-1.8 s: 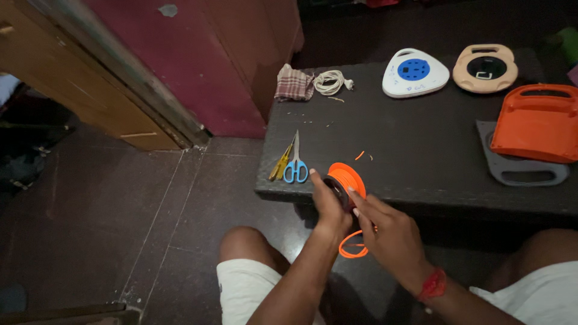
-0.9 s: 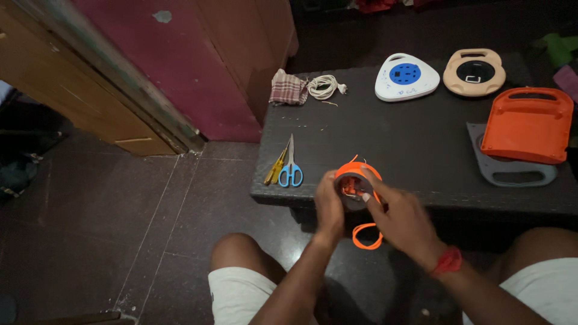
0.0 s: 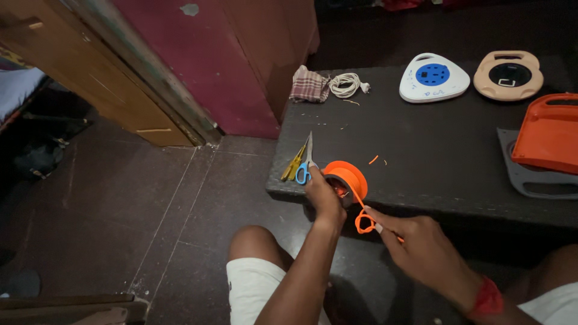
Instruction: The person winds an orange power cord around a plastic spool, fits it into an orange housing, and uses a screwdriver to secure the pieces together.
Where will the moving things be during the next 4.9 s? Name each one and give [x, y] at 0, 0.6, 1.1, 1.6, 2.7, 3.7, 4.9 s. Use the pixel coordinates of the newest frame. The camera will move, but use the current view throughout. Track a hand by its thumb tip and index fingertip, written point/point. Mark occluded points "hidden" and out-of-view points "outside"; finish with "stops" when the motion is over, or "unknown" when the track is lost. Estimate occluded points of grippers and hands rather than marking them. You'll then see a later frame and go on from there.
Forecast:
orange and grey plastic spool: [343, 183] [334, 181] [359, 192] [386, 224] [379, 222] [380, 226] [381, 229]
orange power cord with plug: [368, 218] [413, 176] [432, 169] [439, 192] [414, 202] [412, 196] [416, 186]
left hand: [310, 165]/[326, 174] [300, 163]/[318, 170] [334, 161]/[361, 169] [390, 172]/[405, 205] [389, 174]/[394, 201] [387, 189]/[390, 205] [392, 189]/[384, 213]
right hand: [379, 229]/[364, 204] [458, 173]/[448, 176] [493, 153]/[469, 146] [468, 158]/[452, 159] [421, 193]/[420, 196] [420, 204]/[423, 190] [449, 167]/[448, 168]

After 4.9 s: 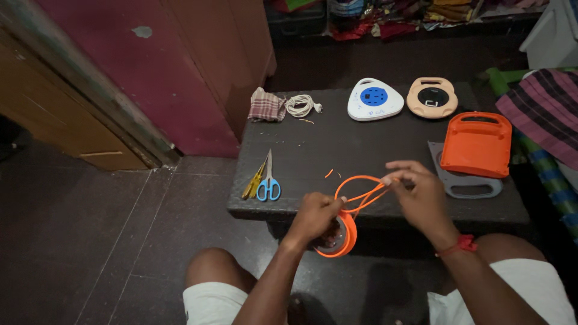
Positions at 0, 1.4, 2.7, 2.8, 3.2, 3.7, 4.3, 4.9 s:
orange and grey plastic spool: [335, 235] [310, 219] [306, 207] [306, 206] [325, 234] [338, 235] [325, 221] [320, 225]
orange power cord with plug: [362, 193] [406, 193] [356, 198] [354, 198] [356, 204] [357, 207] [354, 207] [363, 201]
left hand: [342, 198]/[337, 220] [313, 182]/[310, 206] [298, 170]/[311, 184] [299, 174]/[307, 187] [345, 209]/[333, 212] [346, 207]/[340, 217] [328, 192]/[326, 197] [332, 206]/[325, 205]
right hand: [387, 175]/[386, 176] [568, 171]/[560, 166] [339, 212]/[332, 188] [342, 204]/[333, 191] [361, 197]/[352, 195] [361, 200]/[351, 194] [360, 202]/[354, 209] [401, 174]/[377, 181]

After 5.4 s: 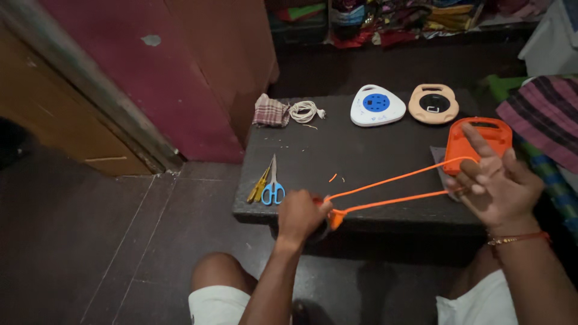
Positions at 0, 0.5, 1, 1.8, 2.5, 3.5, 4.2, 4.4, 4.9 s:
orange and grey plastic spool: [318, 222] [325, 234] [333, 236] [332, 236] [344, 251] [346, 241] [337, 221] [332, 216] [329, 217]
orange power cord with plug: [396, 189] [368, 197] [347, 219] [388, 195] [363, 212] [404, 218] [368, 247] [354, 236] [388, 232]
left hand: [329, 201]/[323, 203] [330, 201]/[319, 217] [339, 201]/[341, 216] [340, 205]/[340, 219] [366, 231]/[359, 230] [352, 216]/[350, 214] [322, 184]/[325, 204] [312, 181]/[316, 203] [302, 193]/[315, 203]
right hand: [510, 152]/[462, 131] [412, 189]/[412, 174] [363, 223]/[345, 200] [441, 156]/[446, 143] [357, 207]/[347, 203] [353, 208]/[354, 215] [354, 214]/[348, 202] [353, 217]/[344, 203] [335, 227]/[334, 199]

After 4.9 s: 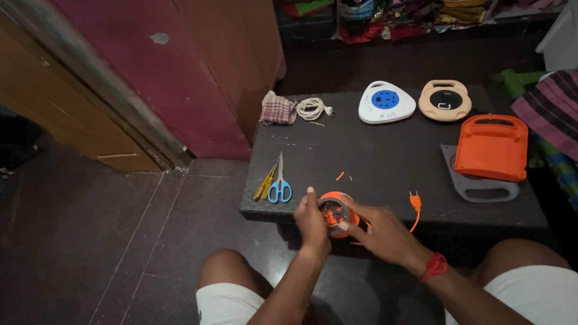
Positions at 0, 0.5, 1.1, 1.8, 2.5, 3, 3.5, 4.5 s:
orange and grey plastic spool: [336, 214] [358, 203] [370, 192] [362, 200] [350, 213] [357, 217] [344, 208] [348, 193]
orange power cord with plug: [397, 229] [378, 236] [384, 238] [382, 237] [375, 224] [382, 217] [371, 228] [376, 199]
left hand: [309, 190]/[322, 200] [338, 190]/[347, 182] [355, 197]/[360, 182] [343, 189]/[341, 172] [356, 196]/[352, 193] [371, 206]/[362, 198] [338, 188]/[342, 189] [348, 193]/[345, 177]
right hand: [343, 224]/[341, 196] [371, 200]/[362, 185] [391, 186]/[380, 178] [378, 195]/[369, 182] [366, 205]/[362, 194] [377, 202]/[375, 194] [365, 209]/[359, 196] [364, 213]/[366, 186]

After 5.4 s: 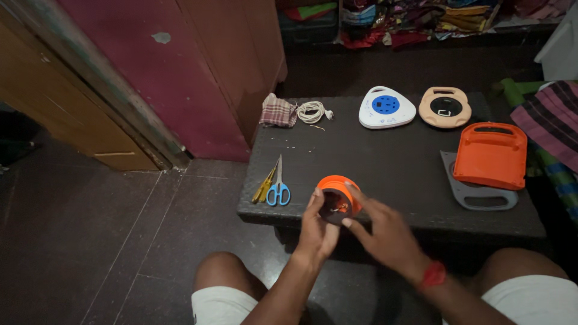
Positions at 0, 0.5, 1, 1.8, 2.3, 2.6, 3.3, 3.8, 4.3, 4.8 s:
orange and grey plastic spool: [338, 200] [360, 211] [347, 203] [345, 207] [349, 205] [350, 218] [340, 218] [339, 206] [371, 214] [362, 214]
orange power cord with plug: [350, 192] [373, 246] [365, 197] [358, 209] [370, 201] [381, 208] [360, 214] [360, 206] [416, 247] [405, 225]
left hand: [316, 189]/[330, 183] [356, 206]/[348, 181] [344, 193]/[340, 183] [360, 206]/[350, 189] [364, 217]/[349, 191] [370, 231]/[352, 203] [333, 210]/[329, 193] [308, 197]/[328, 192] [355, 214]/[354, 192] [348, 200]/[355, 198]
right hand: [345, 222]/[348, 184] [371, 208]/[360, 192] [359, 209]/[358, 183] [367, 211]/[357, 193] [381, 202]/[378, 194] [388, 211]/[387, 201] [368, 228]/[362, 205] [354, 225]/[358, 196] [394, 214]/[382, 190] [386, 221]/[382, 197]

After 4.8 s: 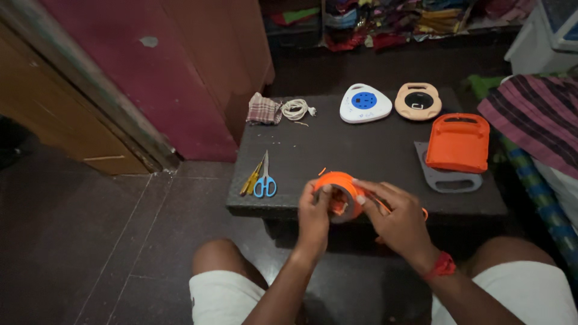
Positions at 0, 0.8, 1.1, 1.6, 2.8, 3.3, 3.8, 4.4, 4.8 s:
orange and grey plastic spool: [339, 196] [345, 197] [333, 198] [318, 190] [336, 189] [325, 198] [307, 193] [302, 194] [324, 198]
orange power cord with plug: [376, 203] [355, 193] [348, 192] [342, 185] [342, 172] [336, 197] [317, 198] [324, 208] [371, 173]
left hand: [326, 184]/[334, 183] [352, 198]/[346, 183] [325, 188]/[329, 184] [305, 185]/[305, 179] [320, 194]/[319, 177] [308, 182]/[318, 180] [281, 190]/[304, 183] [279, 184]/[287, 177] [311, 180]/[322, 176]
right hand: [359, 200]/[356, 180] [361, 219]/[349, 182] [352, 215]/[348, 186] [357, 198]/[348, 183] [349, 197]/[351, 171] [341, 210]/[336, 180] [327, 230]/[321, 196] [340, 219]/[326, 199] [396, 182]/[381, 176]

